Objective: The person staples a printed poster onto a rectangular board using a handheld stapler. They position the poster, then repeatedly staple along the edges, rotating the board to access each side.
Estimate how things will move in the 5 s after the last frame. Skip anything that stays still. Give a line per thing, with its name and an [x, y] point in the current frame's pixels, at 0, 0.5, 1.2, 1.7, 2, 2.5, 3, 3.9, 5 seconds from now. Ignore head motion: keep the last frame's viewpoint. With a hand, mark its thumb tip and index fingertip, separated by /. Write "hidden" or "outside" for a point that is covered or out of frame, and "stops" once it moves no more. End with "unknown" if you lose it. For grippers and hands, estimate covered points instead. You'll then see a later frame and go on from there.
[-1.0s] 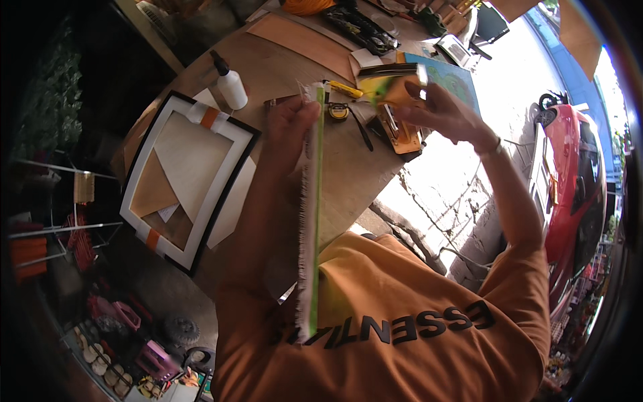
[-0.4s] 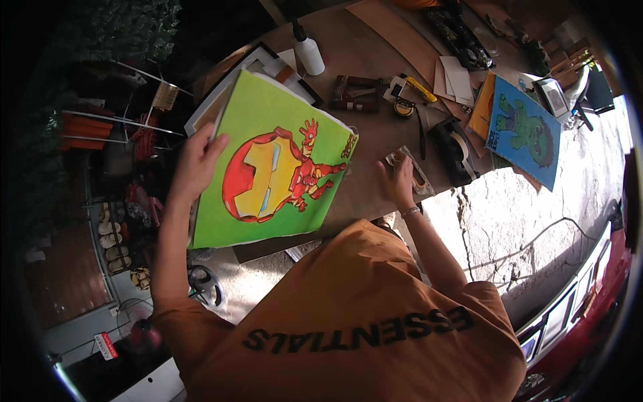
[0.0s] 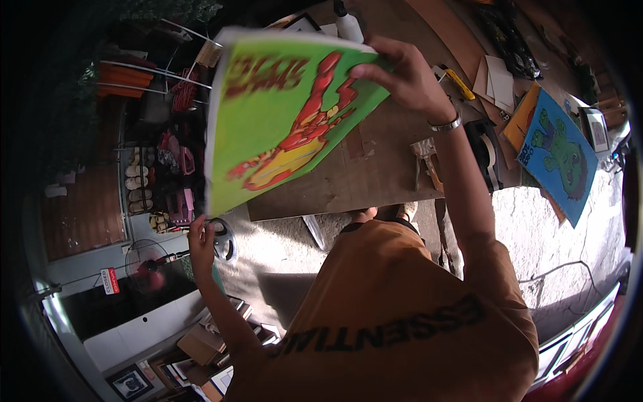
green Iron Man poster board: [286, 123] [323, 161] [320, 157] [320, 145] [319, 143] [322, 144] [312, 150] stops
chrome staple gun: [427, 161] [427, 161] [430, 162] [399, 210] [392, 205] [395, 203] [412, 221] [435, 199] [389, 241]
left hand: [207, 222]/[203, 212] [291, 156]/[277, 139] [296, 151]/[281, 155] [315, 161]/[310, 170] [315, 162]/[310, 171] [325, 165]/[320, 172] [307, 180]/[302, 189] [295, 191]/[292, 192] [301, 192]/[301, 199]
right hand: [355, 76]/[354, 66] [321, 106]/[312, 81] [424, 169]/[436, 166] [363, 233]/[385, 208] [348, 226]/[379, 217] [335, 208]/[364, 205] [356, 240]/[379, 221] [353, 223]/[382, 218] [328, 248]/[347, 241]

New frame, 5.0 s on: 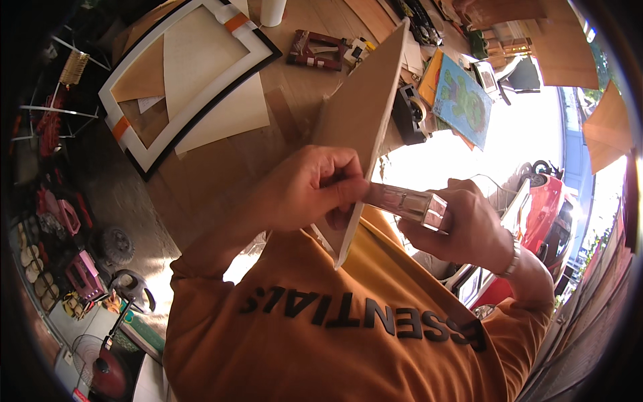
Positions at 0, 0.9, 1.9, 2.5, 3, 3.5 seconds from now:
green Iron Man poster board: [360, 136] [354, 145] [350, 144] [351, 147] [273, 125] [326, 124]
chrome staple gun: [410, 205] [406, 227] [404, 245] [392, 252] [389, 159] [402, 161]
left hand: [368, 185]/[354, 195] [356, 210]/[341, 217] [351, 224]/[339, 230] [349, 222]/[338, 228] [170, 58]/[226, 95] [303, 107]/[280, 94]
right hand: [409, 230]/[426, 215] [420, 257]/[424, 233] [420, 273]/[419, 245] [398, 274]/[418, 251] [397, 159]/[389, 160] [406, 163]/[398, 166]

